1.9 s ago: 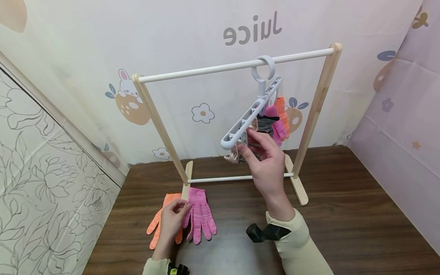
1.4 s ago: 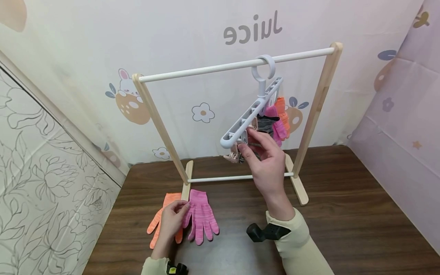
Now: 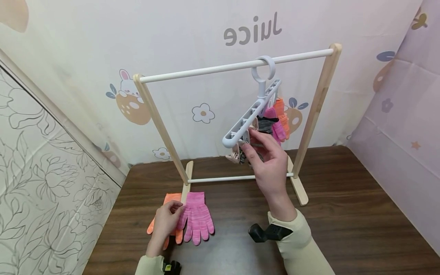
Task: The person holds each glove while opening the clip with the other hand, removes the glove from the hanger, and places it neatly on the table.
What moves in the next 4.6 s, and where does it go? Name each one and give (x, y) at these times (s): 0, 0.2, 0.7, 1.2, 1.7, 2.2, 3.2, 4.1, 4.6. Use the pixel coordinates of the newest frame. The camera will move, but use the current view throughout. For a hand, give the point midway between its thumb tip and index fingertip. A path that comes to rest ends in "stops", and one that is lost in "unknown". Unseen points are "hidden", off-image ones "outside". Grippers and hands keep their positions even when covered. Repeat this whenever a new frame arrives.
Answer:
left hand: (189, 207) (188, 207) (187, 204) (187, 196) (195, 183) (204, 171) (229, 146) (241, 135) (241, 137)
right hand: (254, 137) (255, 137) (259, 137) (264, 137) (269, 137) (272, 138) (274, 138) (271, 140) (268, 137)

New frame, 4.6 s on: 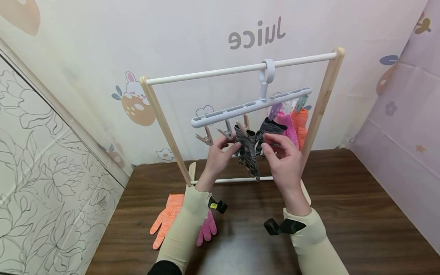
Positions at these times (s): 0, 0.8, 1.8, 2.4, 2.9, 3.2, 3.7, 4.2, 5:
gray striped knit glove: (248, 150) (254, 155) (258, 158) (256, 159) (255, 161) (255, 162) (256, 163) (256, 166) (248, 174)
left hand: (245, 139) (249, 147) (250, 149) (251, 145) (251, 147) (250, 149) (248, 151) (248, 153) (245, 161)
right hand: (271, 139) (268, 133) (264, 125) (263, 124) (263, 124) (264, 123) (265, 123) stops

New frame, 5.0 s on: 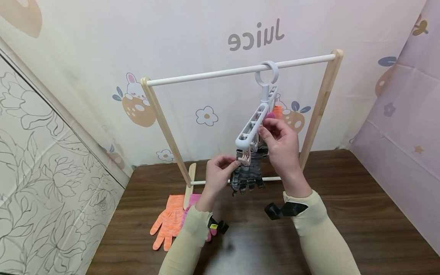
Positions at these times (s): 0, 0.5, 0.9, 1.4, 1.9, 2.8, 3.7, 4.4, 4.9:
gray striped knit glove: (247, 173) (245, 178) (243, 182) (240, 188) (239, 191) (233, 202) (232, 214) (231, 217) (230, 219)
left hand: (245, 161) (241, 167) (239, 172) (237, 178) (236, 182) (233, 193) (232, 201) (229, 204) (226, 205)
right hand: (267, 125) (266, 126) (266, 126) (265, 128) (266, 128) (269, 134) (269, 144) (270, 150) (271, 151)

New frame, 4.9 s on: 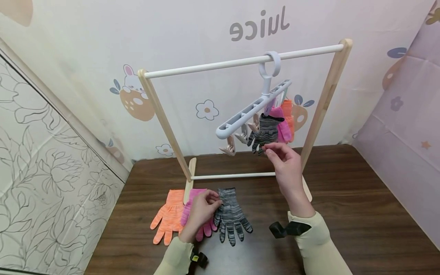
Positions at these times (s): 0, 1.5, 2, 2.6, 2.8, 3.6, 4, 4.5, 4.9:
gray striped knit glove: (266, 132) (266, 132) (266, 132) (266, 132) (264, 138) (264, 141) (267, 142) (268, 142) (271, 134)
left hand: (227, 201) (226, 199) (230, 200) (232, 198) (231, 194) (237, 177) (252, 159) (268, 134) (269, 118)
right hand: (274, 147) (286, 141) (290, 135) (286, 134) (284, 137) (281, 144) (283, 145) (282, 145) (284, 142)

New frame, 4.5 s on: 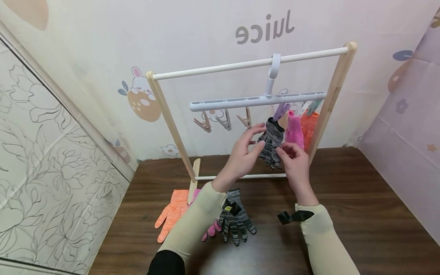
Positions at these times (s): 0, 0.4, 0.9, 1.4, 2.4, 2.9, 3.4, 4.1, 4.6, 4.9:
gray striped knit glove: (272, 143) (275, 135) (280, 136) (277, 142) (276, 148) (272, 157) (271, 158) (261, 162) stops
white plastic clip hanger: (263, 100) (263, 100) (263, 100) (263, 100) (265, 100) (264, 102) (265, 102) (262, 103) (252, 104) (253, 102)
left hand: (272, 135) (273, 119) (280, 111) (286, 110) (290, 112) (294, 110) (296, 109) (286, 111) (280, 115) (283, 117)
right hand: (286, 146) (288, 143) (298, 134) (296, 135) (291, 139) (285, 142) (286, 143) (275, 147) (273, 150) (273, 151)

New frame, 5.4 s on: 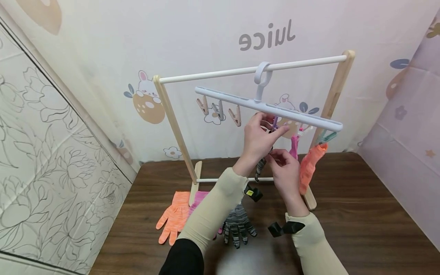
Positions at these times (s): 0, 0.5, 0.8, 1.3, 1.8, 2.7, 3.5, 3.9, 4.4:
gray striped knit glove: (261, 166) (266, 165) (269, 165) (269, 165) (270, 167) (271, 180) (273, 189) (274, 192) (274, 194)
white plastic clip hanger: (257, 105) (255, 104) (253, 104) (250, 104) stops
left hand: (290, 122) (287, 123) (284, 122) (279, 122) (277, 122) (275, 121) (277, 121) stops
right hand: (276, 155) (280, 155) (282, 155) (285, 156) (287, 160) (288, 168) (288, 176) (289, 178) (288, 180)

